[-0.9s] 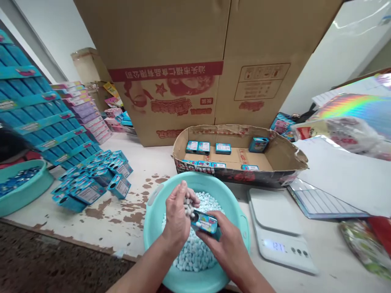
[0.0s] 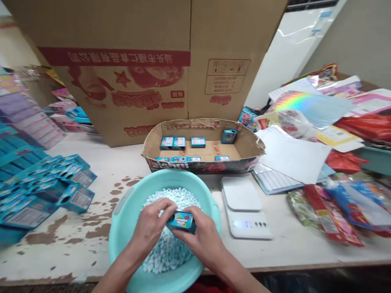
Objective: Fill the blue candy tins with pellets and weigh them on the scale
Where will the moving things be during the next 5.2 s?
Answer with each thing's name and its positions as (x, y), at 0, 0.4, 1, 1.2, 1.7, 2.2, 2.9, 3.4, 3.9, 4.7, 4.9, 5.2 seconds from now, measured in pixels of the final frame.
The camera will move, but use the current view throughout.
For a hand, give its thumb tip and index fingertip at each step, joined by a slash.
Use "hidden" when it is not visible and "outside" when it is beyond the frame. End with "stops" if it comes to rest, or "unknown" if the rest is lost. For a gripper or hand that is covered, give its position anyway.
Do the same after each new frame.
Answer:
blue candy tin: (181, 222) (249, 191) (245, 189) (245, 189) (245, 189) (245, 189) (245, 189) (245, 189) (245, 189) (239, 191) (209, 202) (190, 212)
left hand: (176, 204)/(176, 209) (153, 228)/(155, 216) (156, 236)/(159, 223) (158, 238)/(161, 225) (160, 233)/(163, 220) (156, 239)/(161, 224) (164, 216)/(162, 217) (166, 217)/(165, 211) (166, 214)/(169, 212) (167, 220)/(168, 224) (167, 206)/(172, 212) (176, 205)/(185, 211)
right hand: (177, 233)/(180, 217) (243, 191)/(250, 185) (277, 223)/(287, 216) (272, 238)/(289, 230) (269, 236)/(281, 226) (267, 235)/(278, 226) (262, 231)/(276, 224) (267, 234)/(276, 227) (277, 207)/(282, 200) (235, 191)/(244, 185) (205, 207)/(211, 195) (184, 216)/(186, 205)

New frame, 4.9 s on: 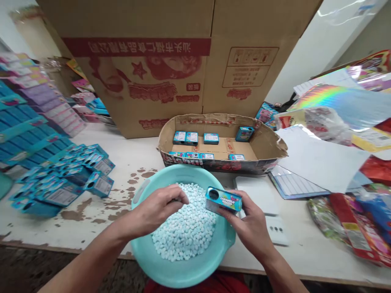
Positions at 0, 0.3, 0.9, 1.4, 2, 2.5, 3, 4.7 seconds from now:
blue candy tin: (223, 201) (203, 209) (262, 191) (261, 188) (261, 188) (261, 188) (262, 187) (112, 178)
left hand: (183, 202)/(187, 208) (192, 202)/(201, 209) (166, 215)/(165, 211) (165, 223)/(168, 216) (169, 220)/(171, 212) (168, 221)/(171, 213) (176, 220)/(174, 223) (112, 177)/(106, 174)
right hand: (221, 206)/(226, 195) (199, 212)/(200, 202) (260, 191)/(268, 186) (287, 198)/(293, 195) (307, 226)/(313, 226) (296, 215)/(300, 214) (259, 191)/(266, 190) (201, 140)/(204, 142)

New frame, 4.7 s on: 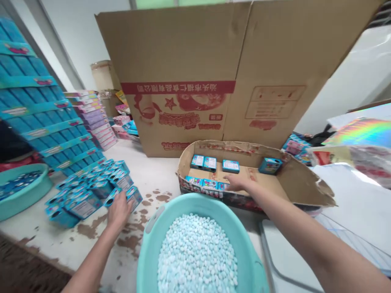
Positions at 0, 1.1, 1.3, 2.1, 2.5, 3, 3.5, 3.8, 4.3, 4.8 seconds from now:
blue candy tin: (224, 186) (263, 228) (238, 234) (212, 255) (203, 263) (207, 262) (211, 265) (213, 263) (232, 243) (232, 242)
left hand: (131, 195)/(126, 191) outside/(208, 270) unknown
right hand: (222, 168)/(224, 170) (259, 243)/(253, 224) (236, 248)/(231, 231) (209, 263)/(212, 250) (199, 272)/(202, 258) (201, 271)/(203, 259) (205, 274)/(207, 259) (207, 272)/(208, 259) (227, 246)/(232, 235) (227, 243)/(234, 232)

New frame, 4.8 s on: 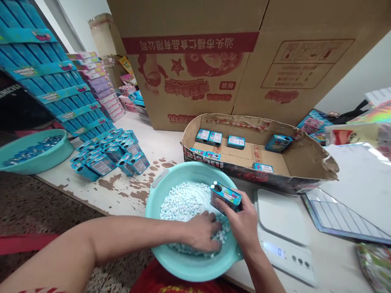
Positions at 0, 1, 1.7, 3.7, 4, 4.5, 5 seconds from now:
blue candy tin: (225, 198) (198, 212) (207, 208) (287, 207) stops
blue candy tin: (212, 155) (212, 155) (212, 155) (210, 154) (220, 136) (206, 198) (196, 212)
right hand: (221, 198)/(228, 192) (194, 218)/(199, 207) (198, 215)/(202, 204) (209, 146)/(211, 147) (220, 140)/(223, 130) (201, 192)/(208, 184) (198, 236)/(197, 186)

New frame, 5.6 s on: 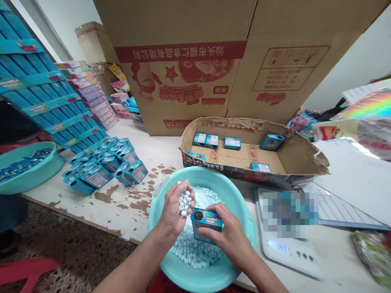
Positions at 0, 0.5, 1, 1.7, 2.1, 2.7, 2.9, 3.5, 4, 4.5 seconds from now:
blue candy tin: (206, 223) (203, 222) (204, 223) (207, 221) (212, 219) (226, 211) (225, 211) (211, 222) (208, 220) (211, 223)
left hand: (189, 181)/(188, 188) (198, 186)/(197, 193) (199, 187)/(198, 199) (206, 192)/(202, 198) (203, 191)/(203, 196) (213, 275)/(212, 260) (189, 264)/(188, 254) (193, 185)/(190, 193) (198, 187)/(197, 196) (200, 185)/(195, 196)
right hand: (201, 227)/(204, 215) (197, 231)/(197, 211) (199, 230)/(200, 214) (197, 226)/(200, 217) (203, 223)/(206, 213) (216, 212)/(220, 204) (216, 212)/(220, 205) (206, 227)/(207, 215) (200, 227)/(202, 214) (202, 227)/(204, 216)

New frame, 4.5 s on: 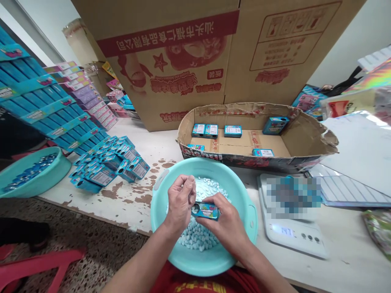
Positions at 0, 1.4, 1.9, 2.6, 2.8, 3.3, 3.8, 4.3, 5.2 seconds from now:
blue candy tin: (297, 194) (297, 194) (273, 188) (211, 203) (211, 203) (213, 204) (212, 204) (226, 201) (289, 185)
blue candy tin: (205, 212) outside outside stops
left hand: (195, 176)/(191, 187) (200, 195)/(198, 200) (187, 179)/(191, 187) (191, 169)/(199, 180) (193, 170)/(202, 181) (204, 176)/(211, 185) (207, 177)/(210, 181) (199, 185)/(200, 183) (197, 213)/(199, 213)
right hand: (201, 216)/(202, 205) (359, 229)/outside (269, 193)/(279, 188) (208, 211)/(212, 199) (208, 210)/(211, 200) (209, 210)/(211, 201) (210, 210)/(213, 201) (225, 207)/(228, 197) (319, 198)/(331, 195)

